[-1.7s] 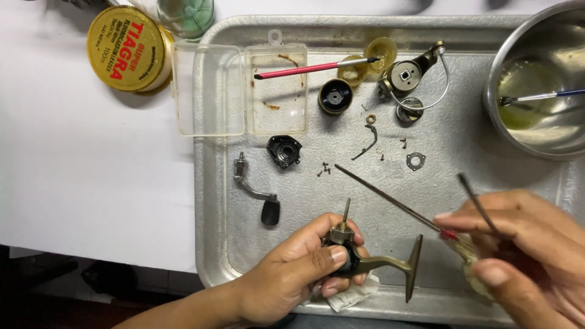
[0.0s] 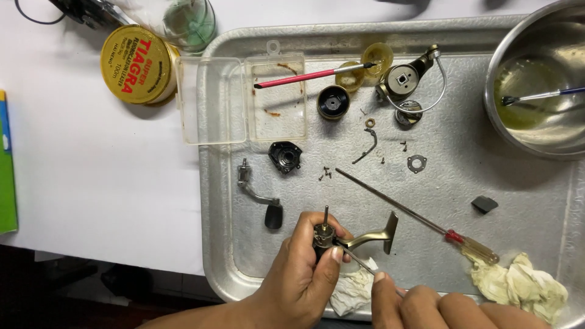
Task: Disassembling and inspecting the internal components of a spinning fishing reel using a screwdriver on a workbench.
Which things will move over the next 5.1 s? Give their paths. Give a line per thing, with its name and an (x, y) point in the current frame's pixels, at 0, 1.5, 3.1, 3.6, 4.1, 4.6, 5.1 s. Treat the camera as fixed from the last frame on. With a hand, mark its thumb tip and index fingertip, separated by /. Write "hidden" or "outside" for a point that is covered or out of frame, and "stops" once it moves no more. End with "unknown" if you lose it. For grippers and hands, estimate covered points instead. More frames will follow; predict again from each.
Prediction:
bronze spinning reel body: (335, 239) (327, 237) (320, 242) (321, 248) (332, 242) (335, 256) (337, 250)
screwdriver with dark red handle: (375, 273) (411, 261) (366, 272) (392, 204) (389, 195) (404, 202) (406, 201)
left hand: (338, 249)/(341, 233) (321, 243)/(330, 225) (317, 251)/(322, 229) (318, 262)/(323, 239) (322, 258)/(331, 231) (340, 275)/(340, 242) (341, 267)/(341, 236)
right hand: (396, 287)/(389, 283) (441, 278)/(417, 257) (393, 292)/(377, 264) (357, 266)/(371, 207) (335, 259)/(353, 228) (346, 268)/(371, 238) (346, 259)/(379, 232)

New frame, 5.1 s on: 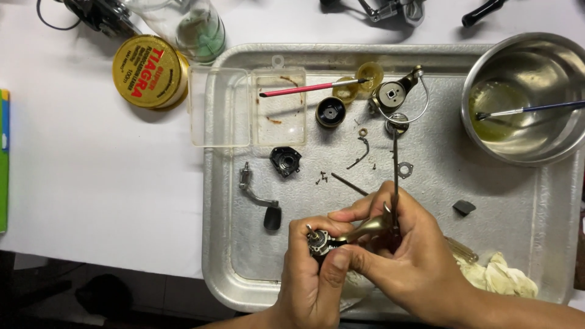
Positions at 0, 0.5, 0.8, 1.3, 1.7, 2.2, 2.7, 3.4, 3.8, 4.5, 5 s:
bronze spinning reel body: (335, 241) (349, 237) (347, 244) (335, 279) (323, 284) (324, 290) (316, 301) (323, 299) (322, 294) (318, 286) (320, 286)
screwdriver with dark red handle: (396, 196) (421, 208) (429, 213) (416, 240) (395, 243) (386, 245) (404, 274) (383, 298) (401, 290) (381, 284) (376, 287)
left hand: (340, 253)/(338, 229) (356, 256)/(345, 217) (348, 260)/(337, 232) (323, 291)/(320, 273) (311, 306)/(323, 321) (317, 308)/(323, 319) (308, 306)/(314, 286) (323, 305)/(320, 289) (318, 300)/(307, 302) (314, 294)/(308, 285) (316, 290)/(308, 289)
right hand: (343, 250)/(372, 226) (359, 247)/(398, 235) (359, 256)/(394, 239) (373, 315)/(396, 284) (357, 301)/(352, 263) (344, 301)/(358, 276) (415, 278)/(391, 264) (406, 288)/(386, 284) (397, 277)/(385, 274) (406, 284)/(386, 268) (392, 271)/(382, 268)

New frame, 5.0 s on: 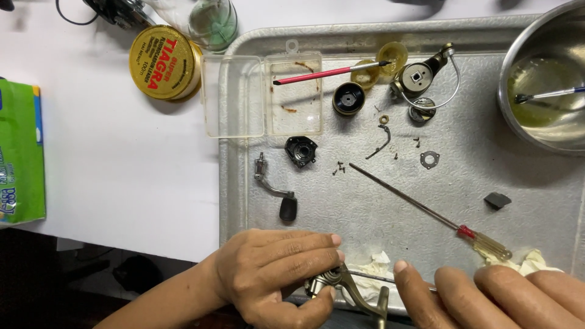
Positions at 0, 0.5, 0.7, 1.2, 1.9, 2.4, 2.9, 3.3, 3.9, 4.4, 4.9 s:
bronze spinning reel body: (336, 278) (332, 270) (335, 263) (358, 202) (341, 171) (376, 145) (417, 164) (419, 175) (420, 177) stops
screwdriver with dark red handle: (398, 281) (400, 279) (438, 242) (440, 171) (489, 175) (452, 197) (496, 207) stops
left hand: (332, 283)/(324, 280) (328, 277)/(319, 286) (332, 272)/(318, 263) (351, 205)/(344, 183) (321, 162)/(319, 159) (340, 141)/(354, 135) (389, 170)/(395, 157) (394, 184)/(399, 163) (396, 186)/(399, 168) (406, 210)/(405, 173) (408, 207)/(404, 170)
right hand: (416, 265)/(404, 261) (403, 308)/(407, 253) (450, 252)/(425, 239) (406, 187)/(399, 168) (505, 191)/(484, 180) (460, 204)/(466, 187) (429, 193)/(427, 150) (432, 190)/(431, 160) (422, 199)/(439, 178) (429, 194)/(436, 182) (426, 193)/(441, 185)

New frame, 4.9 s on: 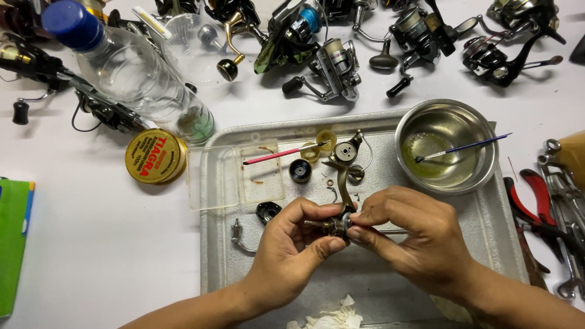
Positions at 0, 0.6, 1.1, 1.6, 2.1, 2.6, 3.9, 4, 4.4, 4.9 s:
bronze spinning reel body: (342, 220) (341, 218) (338, 216) (313, 195) (284, 178) (311, 208) (327, 219) (329, 222) (329, 229) (327, 233)
small metal retaining ring plate: (367, 211) (367, 211) (367, 211) (367, 211) (367, 211) (366, 211) (373, 222) (369, 223) (366, 235) (355, 245)
left hand: (342, 244)/(336, 217) (323, 227)/(340, 208) (318, 221)/(331, 205) (294, 205)/(296, 189) (265, 186)/(271, 171) (302, 217)/(315, 201) (330, 243)/(334, 218) (331, 245)/(336, 221) (333, 251)/(338, 231) (333, 253)/(336, 234)
right hand: (350, 231)/(357, 223) (345, 230)/(353, 221) (351, 225)/(348, 213) (376, 209)/(378, 195) (407, 187)/(396, 184) (367, 218)/(371, 204) (379, 231)/(375, 216) (378, 231)/(371, 211) (374, 243)/(370, 228) (363, 250)/(365, 239)

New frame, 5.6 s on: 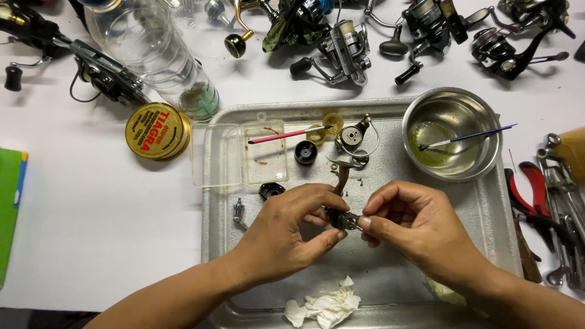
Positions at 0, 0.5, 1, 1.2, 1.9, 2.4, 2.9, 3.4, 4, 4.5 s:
right hand: (359, 224)/(366, 217) (351, 230)/(350, 210) (352, 229)/(348, 213) (350, 229)/(349, 213) (355, 231)/(350, 213) (354, 232)/(356, 219) (354, 236)/(356, 223) (353, 233)/(355, 214) (355, 228)/(358, 224) (354, 231)/(361, 233)

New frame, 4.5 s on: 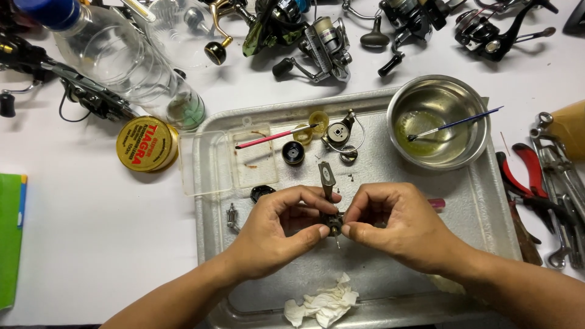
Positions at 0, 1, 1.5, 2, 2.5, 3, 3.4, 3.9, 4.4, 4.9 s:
bronze spinning reel body: (332, 218) (268, 169) (275, 176) (293, 188) (296, 191) stops
screwdriver with dark red handle: (433, 204) (433, 204) (433, 204) (433, 204) (433, 204) (433, 204) (433, 204) (433, 204) (433, 204) (416, 208)
small metal retaining ring plate: (335, 226) (273, 176) (280, 182) (299, 197) (303, 200) (307, 210) stops
tiny screw: hidden (330, 193) (330, 193) (326, 198) (321, 205) (315, 212) (312, 211) (312, 208) (315, 205) hidden
left hand: (328, 232)/(332, 215) (268, 176)/(262, 145) (272, 182)/(268, 159) (294, 199)/(286, 174) (298, 204)/(290, 179) (303, 213)/(293, 187) (303, 212)/(291, 187) (303, 212)/(290, 189) (304, 208)/(291, 184) (303, 206)/(291, 183)
right hand: (343, 229)/(349, 231) (355, 192)/(352, 183) (367, 183)/(368, 173) (335, 191)/(339, 189) (331, 190)/(337, 190) (318, 209)/(319, 208) (316, 211)/(318, 205) (315, 208)/(319, 205) (319, 206)/(320, 201) (333, 191)/(328, 187)

